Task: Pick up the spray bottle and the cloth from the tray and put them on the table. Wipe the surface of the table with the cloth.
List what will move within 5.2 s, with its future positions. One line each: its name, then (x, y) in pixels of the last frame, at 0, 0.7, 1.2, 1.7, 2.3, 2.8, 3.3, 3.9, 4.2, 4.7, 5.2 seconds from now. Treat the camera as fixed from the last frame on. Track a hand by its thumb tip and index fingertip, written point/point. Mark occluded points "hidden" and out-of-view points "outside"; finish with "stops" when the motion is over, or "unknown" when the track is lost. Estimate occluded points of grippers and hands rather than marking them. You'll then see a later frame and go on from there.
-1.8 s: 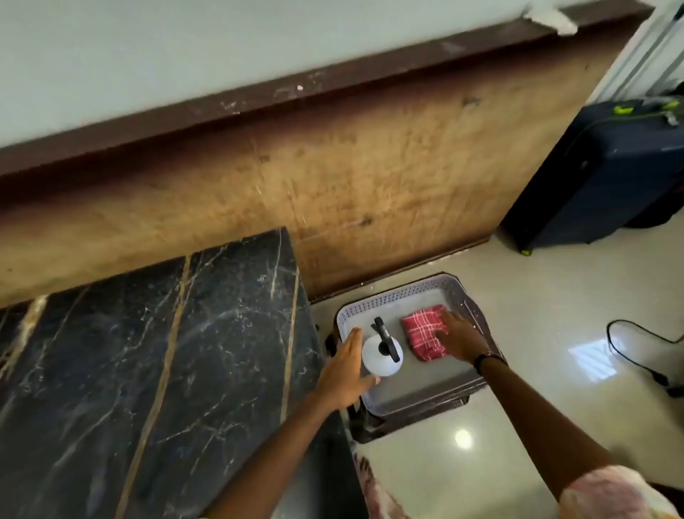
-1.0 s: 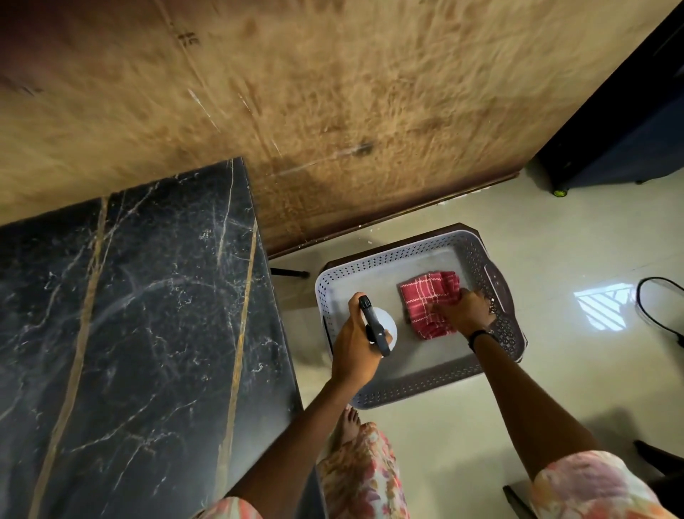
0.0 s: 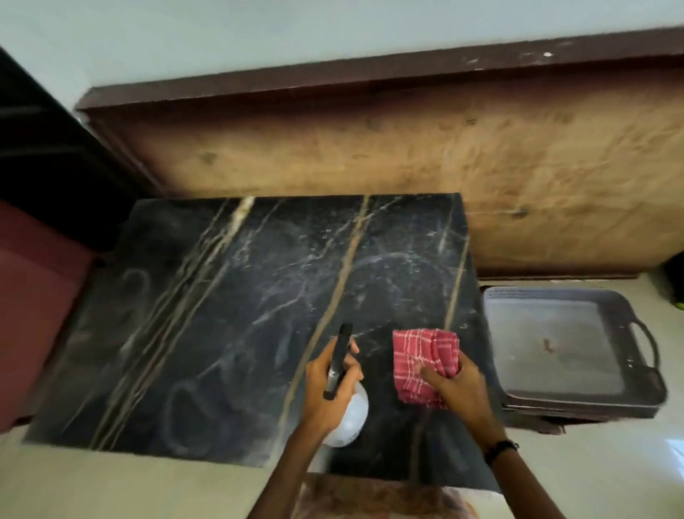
white spray bottle with black trigger: (344, 402) (125, 503) (133, 486) (134, 470) (115, 479) (120, 488) (135, 456) (121, 476) (123, 484) (120, 501) (82, 510)
red checked cloth: (425, 366) (234, 401) (236, 400) (236, 400) (236, 400) (236, 400) (236, 400) (236, 400) (234, 399) (234, 402) (218, 403)
left hand: (358, 360)/(362, 355) (178, 447)/(178, 447) (205, 438)/(204, 436) (208, 423)/(204, 419) (192, 426)/(188, 422) (205, 446)/(197, 446) (214, 419)/(207, 420) (198, 426)/(189, 429) (198, 424)/(194, 424) (192, 428)/(187, 437) (152, 430)/(149, 439)
right hand: (420, 372)/(429, 352) (236, 409)/(259, 375) (249, 412)/(261, 384) (251, 411)/(264, 383) (253, 410)/(264, 383) (253, 412)/(264, 383) (253, 413)/(264, 383) (240, 405)/(257, 385) (227, 408)/(264, 373) (228, 409)/(251, 395) (206, 409)/(221, 386)

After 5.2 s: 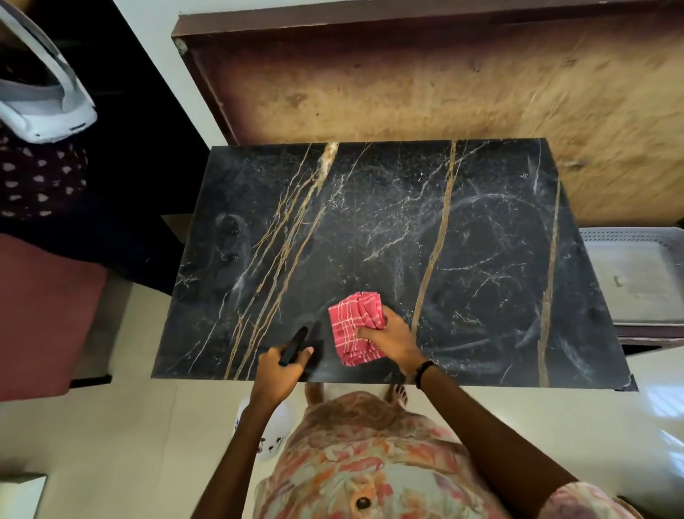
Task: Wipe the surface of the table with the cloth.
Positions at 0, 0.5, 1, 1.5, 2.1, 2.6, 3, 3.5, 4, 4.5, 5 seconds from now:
white spray bottle with black trigger: (265, 417) (181, 420) (158, 433) (126, 456) (109, 462) (101, 451) (108, 435) (125, 409) (131, 385) (127, 346) (127, 309)
red checked cloth: (358, 327) (275, 360) (276, 361) (205, 363) (184, 355) (192, 328) (221, 344) (203, 333) (212, 274) (239, 268) (219, 276)
left hand: (311, 349)/(305, 359) (219, 345)/(219, 360) (202, 361)/(201, 370) (158, 377)/(158, 395) (140, 383)/(139, 404) (133, 369)/(136, 388) (143, 358)/(142, 374) (163, 336)/(158, 351) (168, 311)/(171, 326) (168, 282)/(170, 296) (171, 255)/(169, 270)
right hand: (356, 330)/(361, 311) (279, 383)/(266, 359) (260, 388)/(254, 356) (188, 392)/(183, 363) (168, 378)/(163, 357) (169, 347)/(171, 328) (209, 364)/(200, 344) (190, 352)/(185, 335) (190, 285)/(192, 269) (225, 281)/(221, 264) (206, 289)/(199, 271)

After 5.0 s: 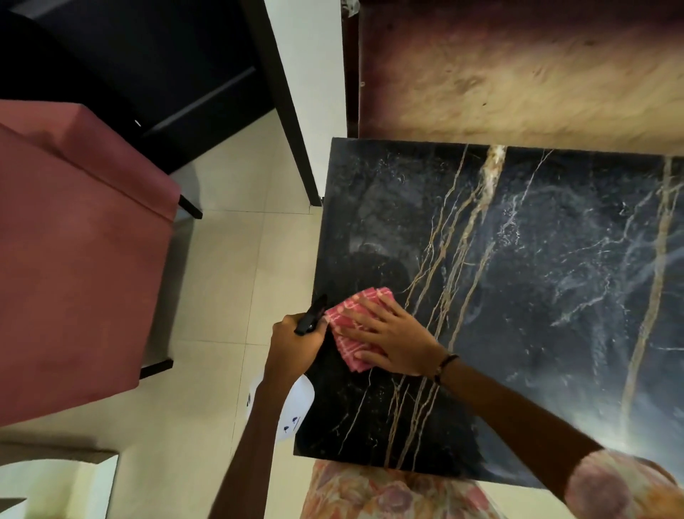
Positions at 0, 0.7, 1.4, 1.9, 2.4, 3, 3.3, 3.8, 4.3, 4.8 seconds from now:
white spray bottle with black trigger: (283, 394) (303, 326) (306, 290) (308, 272) (310, 277) (368, 272) (391, 276) (419, 279) (428, 296) (432, 332)
red checked cloth: (362, 327) (386, 262) (393, 193) (368, 190) (351, 187) (410, 182) (477, 161) (515, 181) (511, 207) (489, 226)
left hand: (326, 315)/(321, 334) (345, 253)/(340, 270) (344, 220)/(341, 237) (346, 205)/(342, 221) (349, 208)/(345, 226) (408, 204)/(405, 219) (431, 208)/(424, 221) (456, 214)/(455, 228) (464, 229)/(462, 242) (463, 260)/(463, 269)
right hand: (356, 352)/(341, 322) (375, 281)/(365, 254) (377, 205)/(372, 183) (357, 204)/(348, 182) (339, 204)/(332, 185) (398, 198)/(389, 181) (459, 168)/(453, 147) (498, 191)/(488, 172) (499, 221)/(486, 199) (474, 242)/(462, 219)

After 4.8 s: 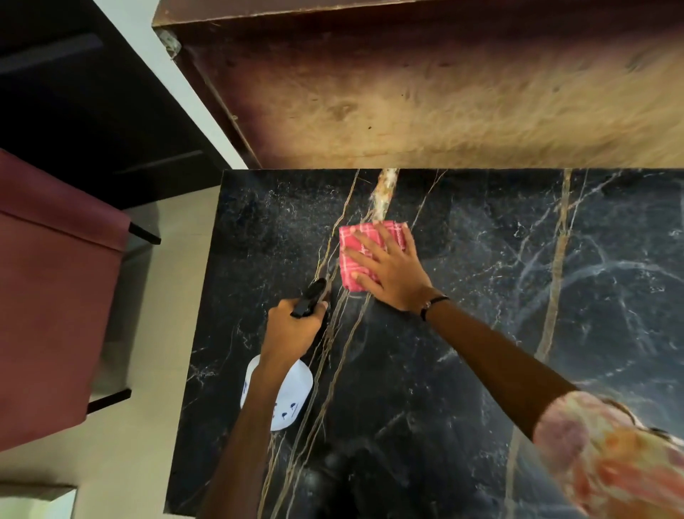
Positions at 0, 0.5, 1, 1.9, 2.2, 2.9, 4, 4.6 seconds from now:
white spray bottle with black trigger: (279, 382) (274, 417) (252, 446) (256, 493) outside outside outside outside
red checked cloth: (374, 256) (359, 268) (356, 262) (358, 381) (372, 331) (352, 396) (359, 456) (422, 461)
left hand: (323, 299)/(321, 310) (317, 333)/(315, 344) (297, 353)/(295, 359) (304, 393)/(302, 408) (310, 418)/(308, 432) (314, 493)/(308, 500) outside outside
right hand: (357, 274)/(349, 249) (340, 287)/(336, 261) (333, 276)/(334, 250) (347, 405)/(333, 373) (349, 351)/(346, 319) (332, 425)/(324, 386) (338, 486)/(334, 442) (397, 483)/(394, 435)

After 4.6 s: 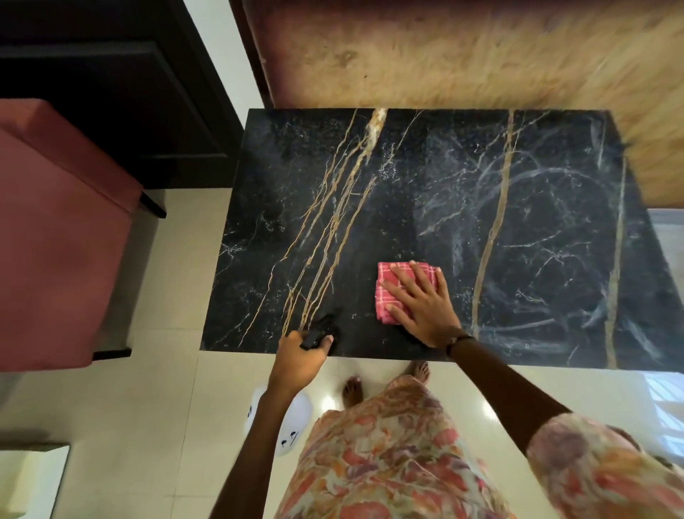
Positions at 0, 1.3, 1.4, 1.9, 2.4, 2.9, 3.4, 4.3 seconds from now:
white spray bottle with black trigger: (282, 411) (398, 381) (403, 375) (409, 354) (394, 314) (382, 289) (385, 248) (387, 192)
red checked cloth: (408, 293) (471, 317) (480, 338) (458, 284) (463, 238) (480, 223) (479, 212) (436, 147)
left hand: (330, 335)/(325, 346) (436, 311)/(435, 321) (441, 307)/(436, 319) (444, 289)/(439, 305) (432, 259)/(432, 268) (425, 236)/(411, 248) (424, 198)/(414, 212) (428, 146)/(419, 161)
right hand: (390, 306)/(387, 283) (458, 336)/(445, 314) (476, 364)/(457, 340) (446, 303)/(434, 283) (446, 250)/(437, 234) (470, 236)/(459, 219) (470, 224)/(458, 207) (422, 152)/(414, 147)

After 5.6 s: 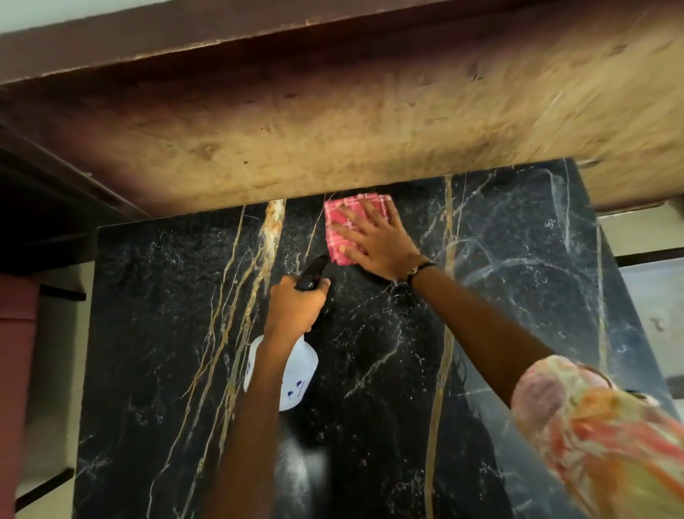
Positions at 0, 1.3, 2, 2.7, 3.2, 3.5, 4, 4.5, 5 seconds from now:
white spray bottle with black trigger: (283, 361) (400, 348) (420, 428) (439, 509) outside outside outside outside outside
red checked cloth: (359, 228) (457, 251) (507, 313) (541, 350) (529, 435) (513, 397) (554, 468) outside outside
left hand: (328, 277)/(320, 291) (435, 265)/(429, 282) (455, 335)/(448, 350) (470, 400)/(462, 410) (488, 452)/(478, 462) (500, 489)/(489, 493) outside outside outside
right hand: (346, 248)/(336, 221) (450, 272)/(432, 250) (503, 338)/(480, 310) (532, 374)/(509, 344) (528, 469)/(499, 436) (496, 427)/(473, 391) (545, 500)/(516, 457) outside/(565, 513) outside

